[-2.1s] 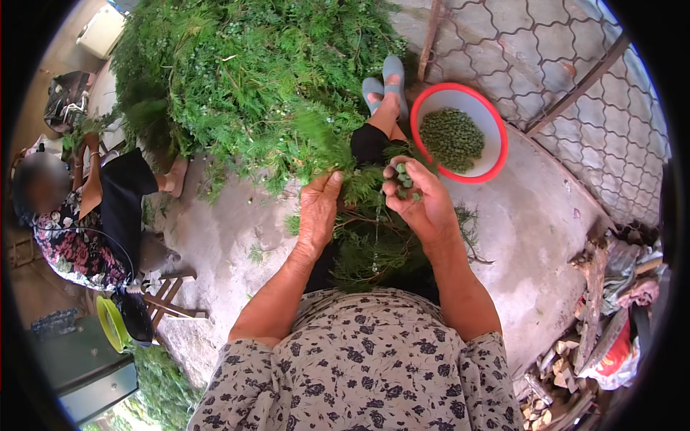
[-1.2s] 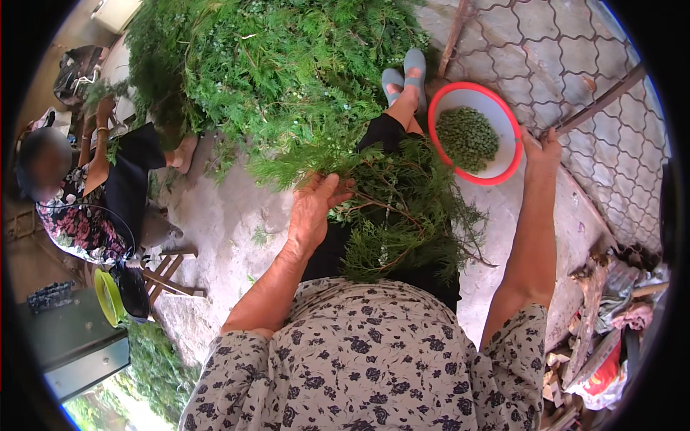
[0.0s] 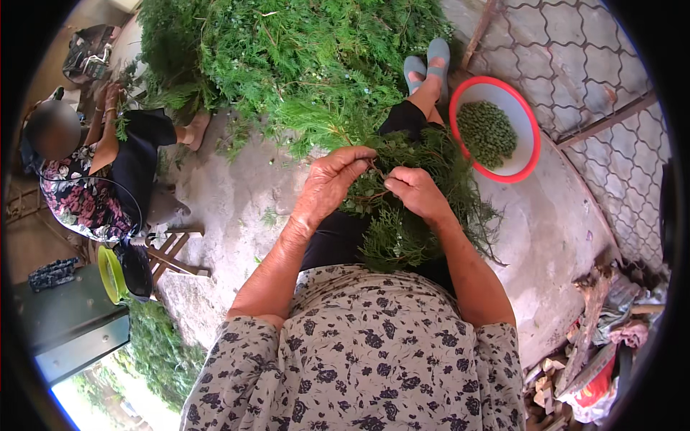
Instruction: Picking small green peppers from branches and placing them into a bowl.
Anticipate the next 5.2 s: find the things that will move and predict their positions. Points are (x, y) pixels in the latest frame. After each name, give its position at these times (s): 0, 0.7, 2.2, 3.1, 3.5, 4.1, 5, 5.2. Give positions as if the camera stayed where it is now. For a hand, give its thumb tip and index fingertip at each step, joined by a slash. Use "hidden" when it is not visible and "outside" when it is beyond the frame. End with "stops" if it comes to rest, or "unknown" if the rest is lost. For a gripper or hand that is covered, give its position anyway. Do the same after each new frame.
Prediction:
leafy green branch: (377, 172) (396, 173) stops
left hand: (359, 159)/(365, 157) (364, 178)/(358, 180) (367, 164)/(375, 164) (369, 171)/(373, 161) (373, 173)/(377, 165) (380, 172)/(382, 163) stops
right hand: (389, 185)/(390, 185) (406, 160)/(404, 169) (398, 166)/(395, 161) (403, 174)/(405, 162) (401, 179)/(399, 162) (411, 164)/(410, 159) (398, 176)/(400, 172) (400, 174)/(402, 173)

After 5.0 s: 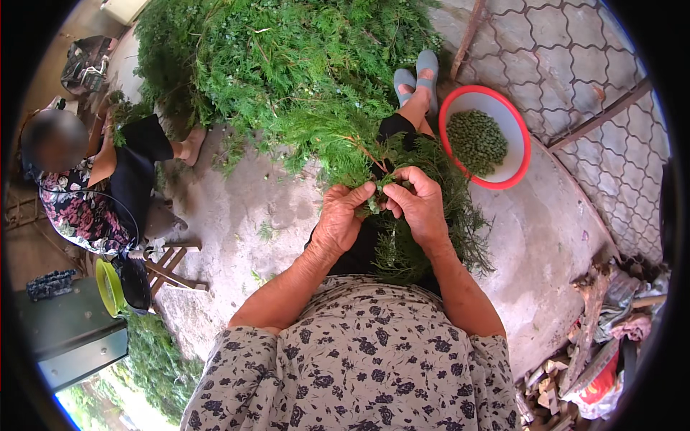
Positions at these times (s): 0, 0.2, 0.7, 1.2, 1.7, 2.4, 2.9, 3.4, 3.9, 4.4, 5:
leafy green branch: (387, 181) (387, 181) (386, 182) (387, 180) (387, 181) (392, 179) (412, 165) (439, 151) (429, 143) (428, 150) (424, 165)
handful of small green peppers: (405, 185) (406, 185) (411, 181) (415, 177) (420, 173) hidden hidden (477, 134) (451, 161) (451, 170) (487, 162)
left hand: (372, 183)/(374, 179) (371, 181)/(374, 178) (373, 183)/(373, 180) (376, 190)/(374, 174) (366, 180)/(367, 175) (382, 196)/(384, 166) (396, 185)/(396, 159) (441, 169)/(438, 157) (414, 161)/(411, 154) (423, 169)/(412, 170) (422, 167)/(411, 167)
right hand: (387, 186)/(390, 183) (390, 184)/(391, 183) (406, 172)/(399, 177) (385, 195)/(387, 182) (416, 170)/(414, 165) (401, 186)/(398, 185) (427, 162)/(421, 167) (491, 105)/(479, 103) (425, 158)/(437, 142) (423, 166)/(436, 153) (495, 145)/(487, 139)

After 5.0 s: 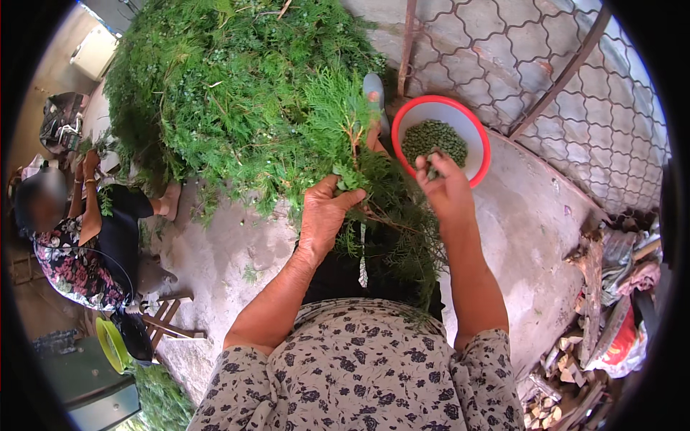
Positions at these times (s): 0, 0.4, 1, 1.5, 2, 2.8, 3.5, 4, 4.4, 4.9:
leafy green branch: (367, 189) (370, 197) (353, 177) (304, 142) (290, 130) (335, 242) (331, 242) (325, 237) (337, 246) (346, 241)
left hand: (365, 191)/(355, 193) (365, 194)/(356, 190) (345, 161)/(337, 153) (279, 103)/(286, 99) (375, 93)/(384, 82) (396, 257)/(403, 248) (395, 258)/(397, 252) (397, 260)/(400, 253) (395, 259)/(397, 253) (391, 265)/(398, 257)
right hand: (436, 152)/(429, 149) (502, 121)/(484, 122) (398, 220)/(393, 190) (357, 163)/(352, 149) (287, 187)/(277, 161) (373, 238)/(371, 232) (347, 242)/(342, 237) (345, 242)/(344, 236) (370, 201)/(368, 201) (375, 216)/(381, 210)

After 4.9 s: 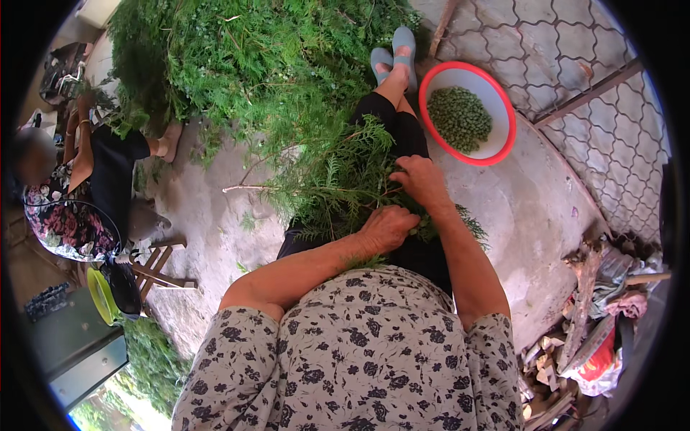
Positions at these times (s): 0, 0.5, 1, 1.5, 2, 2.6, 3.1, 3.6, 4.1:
left hand: (405, 229)/(414, 221) (411, 221)/(411, 206) (411, 213)/(409, 206) (411, 212)/(412, 205) (409, 207)/(410, 200) (408, 202)/(408, 201) (406, 197)/(409, 199) (397, 192)/(400, 191) (397, 191)/(396, 191)
right hand: (396, 173)/(403, 168) (419, 170)/(416, 168) (446, 166)/(439, 164) (423, 190)/(419, 189) (421, 200)/(414, 196) (428, 192)/(419, 187) (421, 187)/(416, 187) (416, 183)/(410, 182) (421, 180)/(411, 178)

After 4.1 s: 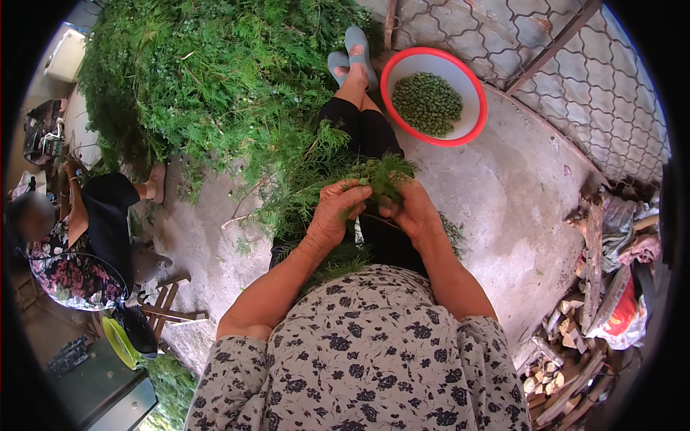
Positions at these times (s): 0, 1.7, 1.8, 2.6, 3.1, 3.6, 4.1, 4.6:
leafy green branch: (337, 192) (338, 194) (338, 193) (354, 197) (354, 196) (347, 187) (341, 188) (334, 188)
left hand: (367, 190)/(366, 191) (374, 191)/(378, 197) (374, 192)/(378, 197) (386, 222)/(388, 198) (385, 228)/(390, 202) (337, 184)/(343, 164) (347, 174)/(343, 171) (366, 175)/(362, 167)
right hand: (391, 174)/(380, 174) (376, 188)/(376, 176) (377, 189)/(377, 177) (508, 89)/(488, 82) (490, 84)/(493, 65) (479, 194)/(482, 182) (394, 142)/(388, 135) (381, 165)/(375, 155)

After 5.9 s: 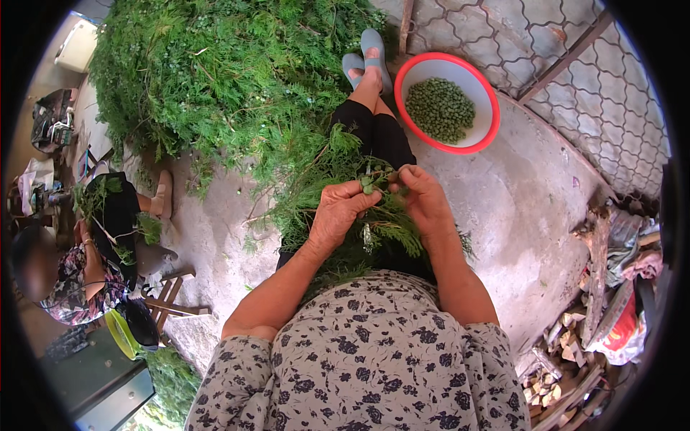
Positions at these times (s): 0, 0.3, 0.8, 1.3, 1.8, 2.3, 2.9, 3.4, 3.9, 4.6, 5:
handful of small green peppers: (396, 181) (395, 181) (395, 181) (423, 166) hidden hidden hidden hidden hidden (387, 178) hidden
left hand: (378, 196)/(382, 195) (380, 195)/(371, 207) (381, 201)/(374, 209) (384, 214)/(382, 211) (378, 202)/(378, 201) (366, 182)/(369, 170) (357, 190)/(357, 179) (363, 193)/(367, 184) (355, 189)/(357, 188) (362, 198)/(367, 191) (358, 192)/(363, 190)
right hand: (401, 170)/(397, 168) (389, 186)/(394, 178) (400, 178)/(393, 171) (422, 160)/(417, 158) (393, 187)/(399, 185) (382, 181)/(386, 171) (404, 155)/(398, 157) (375, 180)/(371, 176) (394, 164)/(388, 168) (385, 167)/(381, 172) (370, 185)/(363, 182)

